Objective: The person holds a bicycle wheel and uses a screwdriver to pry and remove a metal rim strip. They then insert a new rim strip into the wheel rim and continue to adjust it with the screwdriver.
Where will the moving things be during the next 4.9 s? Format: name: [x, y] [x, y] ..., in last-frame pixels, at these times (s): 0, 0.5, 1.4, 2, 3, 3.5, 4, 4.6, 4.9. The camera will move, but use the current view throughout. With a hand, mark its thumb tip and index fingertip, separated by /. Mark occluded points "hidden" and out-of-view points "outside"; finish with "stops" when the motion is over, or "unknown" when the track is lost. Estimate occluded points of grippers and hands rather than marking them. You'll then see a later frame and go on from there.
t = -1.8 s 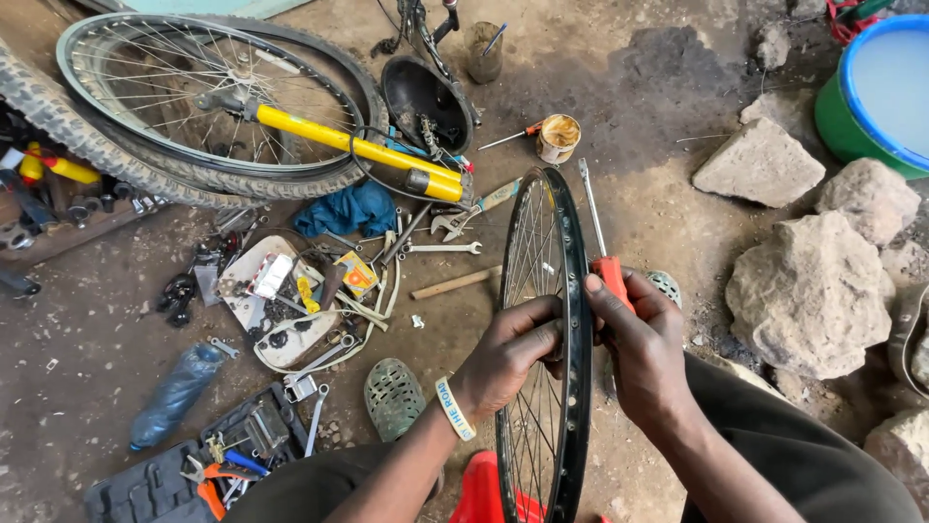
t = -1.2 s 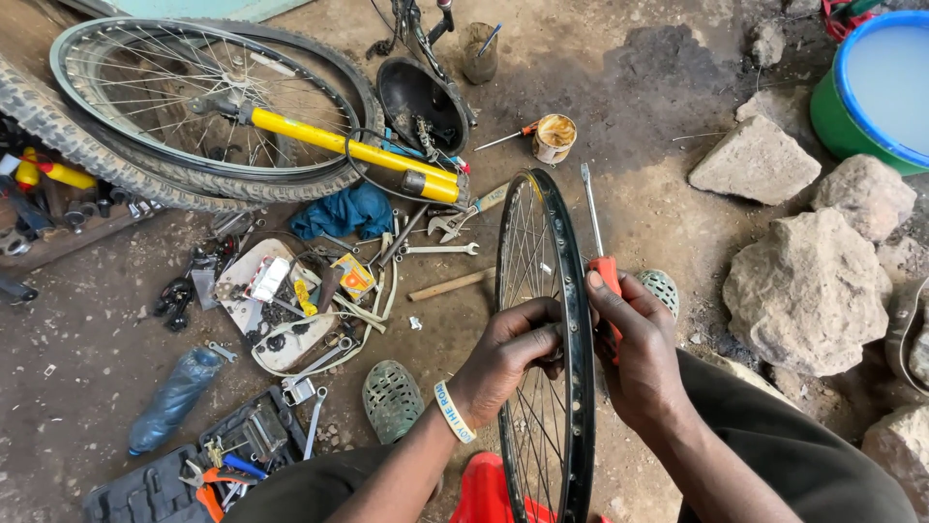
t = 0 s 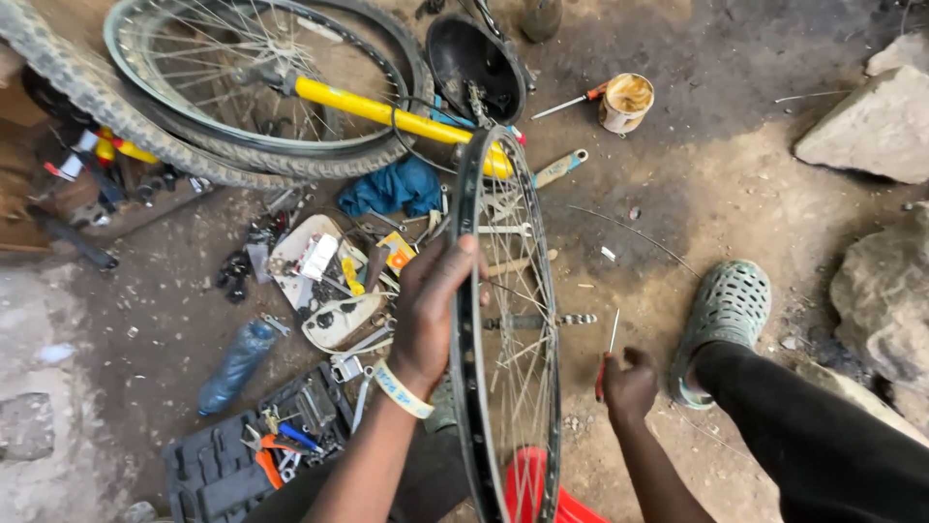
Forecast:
black spoked bicycle wheel without tire: [505, 327] [520, 340] [511, 312] [545, 257] [612, 248] [617, 251] [624, 248] [635, 254] [636, 247]
silver ring-shaped spoke wrench: hidden [461, 230] [519, 250] [547, 209] [618, 212] [625, 209] [631, 210] [645, 213] [645, 212]
left hand: [468, 238]/[484, 275] [525, 259]/[468, 212] [474, 212]/[471, 177] [519, 182]/[518, 169] [617, 191]/[612, 200] [619, 191]/[614, 196] [629, 193]/[620, 199] [652, 205]/[640, 220] [648, 193]/[634, 214]
right hand: [607, 357]/[626, 354] [522, 242]/[503, 206] [509, 259]/[522, 234] [561, 217]/[553, 191] [630, 237]/[616, 201] [645, 243]/[626, 195] [631, 254]/[632, 197] [650, 232]/[628, 231] [664, 234]/[631, 234]

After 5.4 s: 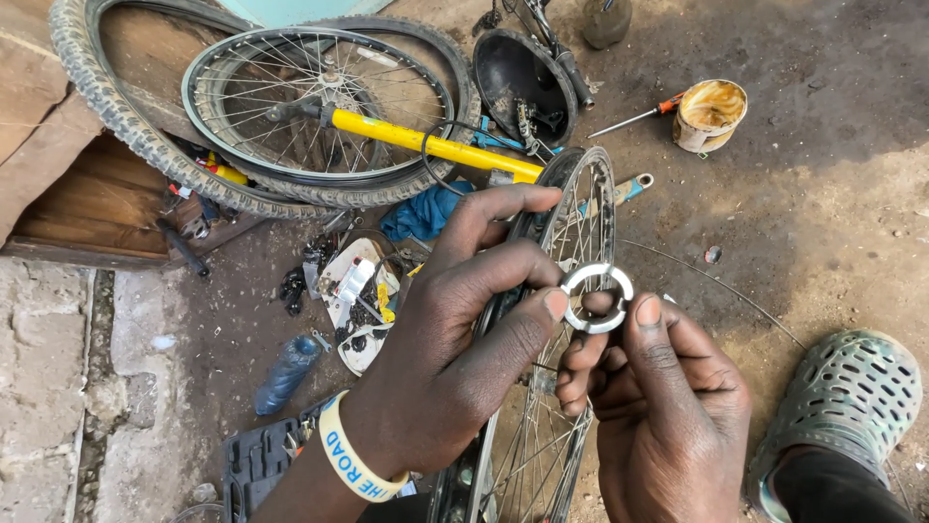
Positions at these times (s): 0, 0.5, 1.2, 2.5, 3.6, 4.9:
black spoked bicycle wheel without tire: [531, 375] [521, 372] [538, 358] [536, 355] [532, 354] [515, 343]
silver ring-shaped spoke wrench: [595, 298] [584, 294] [590, 338] [573, 319] [563, 297] [479, 321]
left hand: [555, 297]/[553, 319] [547, 293]/[549, 312] [576, 321]/[583, 321] [576, 332]/[557, 344] [526, 296]/[561, 275] [459, 261]/[512, 248]
right hand: [645, 317]/[600, 308] [628, 313]/[576, 303] [603, 337]/[563, 400] [618, 308]/[545, 355] [590, 325]/[580, 322] [463, 344]/[469, 343]

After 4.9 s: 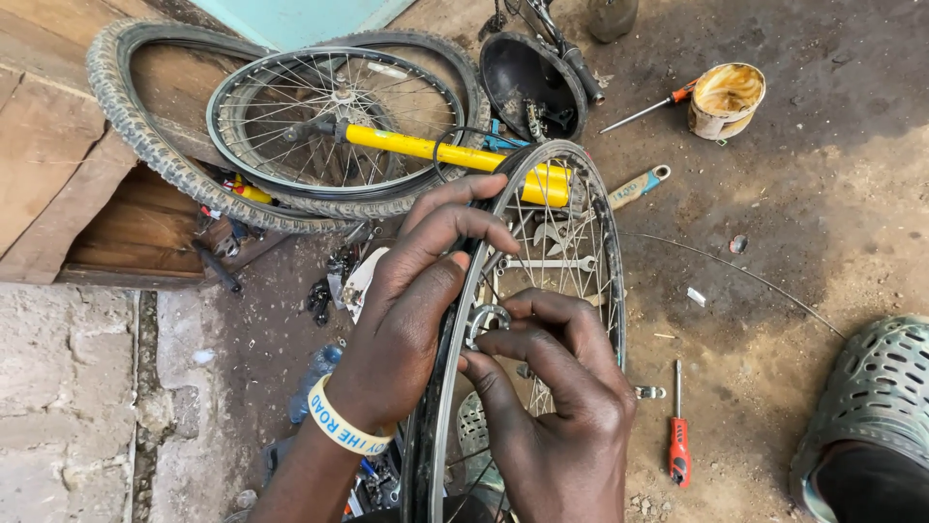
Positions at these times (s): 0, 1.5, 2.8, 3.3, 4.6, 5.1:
silver ring-shaped spoke wrench: [486, 327] [488, 326] [470, 325] [465, 325] [457, 320] [466, 324]
left hand: [461, 270]/[512, 254] [470, 272]/[518, 253] [455, 256]/[499, 246] [457, 255]/[501, 244] [439, 254]/[480, 241] [451, 256]/[494, 250]
right hand: [472, 351]/[477, 350] [472, 351]/[516, 297] [489, 333]/[458, 313] [484, 312]/[455, 309] [470, 324]/[447, 315] [482, 316]/[462, 306]

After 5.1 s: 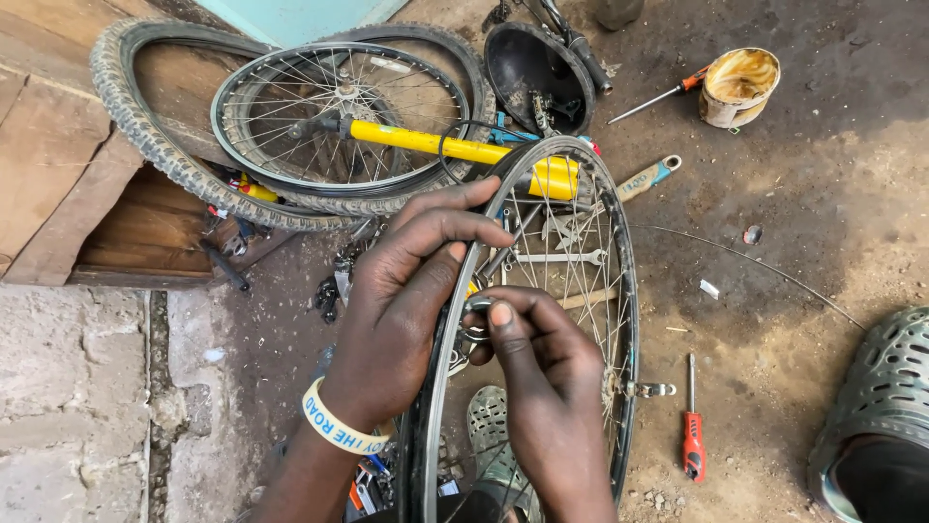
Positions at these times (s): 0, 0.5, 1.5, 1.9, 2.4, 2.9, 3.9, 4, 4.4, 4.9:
black spoked bicycle wheel without tire: [523, 349] [546, 352] [562, 352] stops
silver ring-shaped spoke wrench: [478, 318] [562, 305] [614, 299] [586, 305] [570, 311] [577, 301] [574, 299] [576, 303] [583, 300] [528, 318]
left hand: [463, 248]/[507, 242] [494, 248]/[524, 201] [499, 224]/[497, 211] [505, 219]/[504, 200] [546, 249]/[513, 193] [549, 276]/[513, 194] [551, 276]/[518, 201] [554, 274]/[518, 200] [553, 276]/[520, 203] [505, 221]/[515, 205]
right hand: [495, 309]/[474, 300] [594, 301]/[553, 283] [653, 321]/[614, 282] [568, 349]/[624, 310] [558, 357]/[644, 317] [569, 341]/[639, 311] [571, 338]/[590, 297] [576, 332]/[593, 302] [596, 325]/[607, 291] [507, 349]/[522, 329]

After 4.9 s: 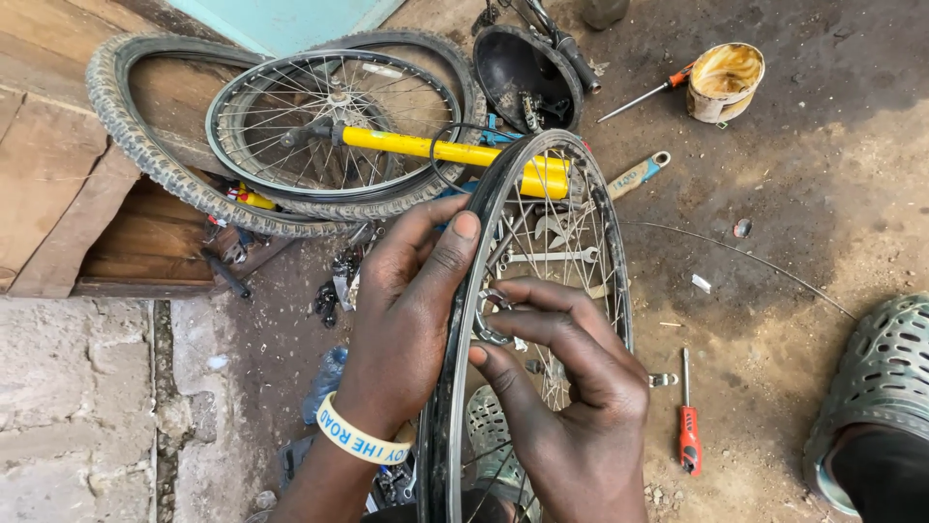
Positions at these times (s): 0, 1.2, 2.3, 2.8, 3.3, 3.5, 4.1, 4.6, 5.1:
silver ring-shaped spoke wrench: [493, 317] [521, 303] [539, 287] [541, 287] [577, 318] [566, 325] [560, 320] [559, 319] [559, 304]
left hand: [469, 223]/[483, 207] [470, 228]/[483, 210] [514, 281]/[514, 227] [517, 291]/[515, 230] [545, 308]/[530, 239] [550, 293]/[533, 247] [533, 300]/[526, 244] [529, 300]/[526, 242] [541, 314]/[534, 247]
right hand: [474, 347]/[487, 327] [518, 323]/[512, 291] [537, 326]/[593, 275] [551, 324]/[589, 271] [571, 309]/[589, 295] [563, 314]/[576, 300] [565, 306]/[616, 301] [565, 305]/[617, 299] [566, 303]/[601, 282]

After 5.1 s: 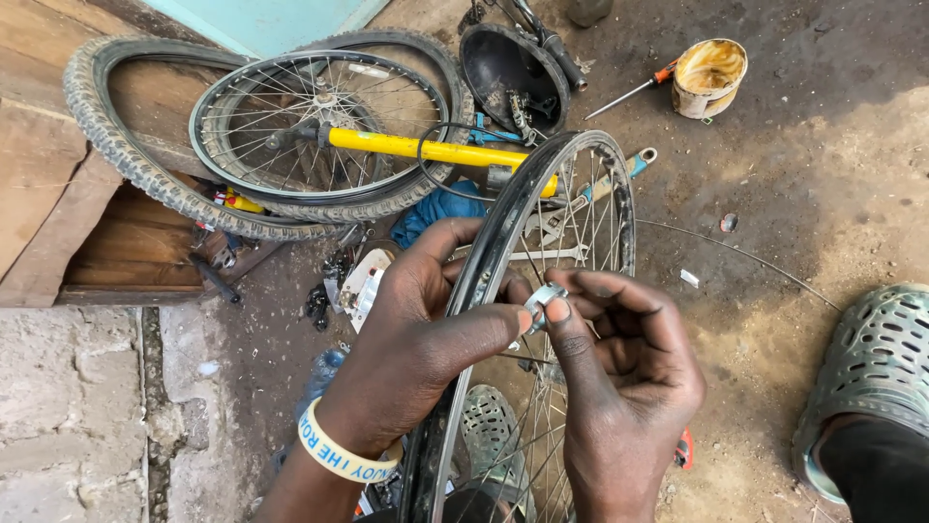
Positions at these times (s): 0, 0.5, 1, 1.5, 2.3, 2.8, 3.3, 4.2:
silver ring-shaped spoke wrench: [544, 307] [534, 299] [527, 311] [481, 337] [466, 331] [470, 324] [470, 332] [469, 334]
left hand: [525, 317]/[519, 249] [511, 314]/[511, 244] [500, 254]/[506, 245] [462, 234]/[492, 251] [447, 230]/[470, 249] [458, 231]/[483, 246] [461, 235]/[489, 231] [462, 231]/[441, 300]
right hand: [551, 305]/[585, 283] [519, 336]/[557, 278] [534, 349]/[540, 305] [470, 371]/[482, 328] [446, 360]/[468, 318] [465, 331]/[464, 297] [483, 337]/[462, 316] [448, 365]/[469, 303]

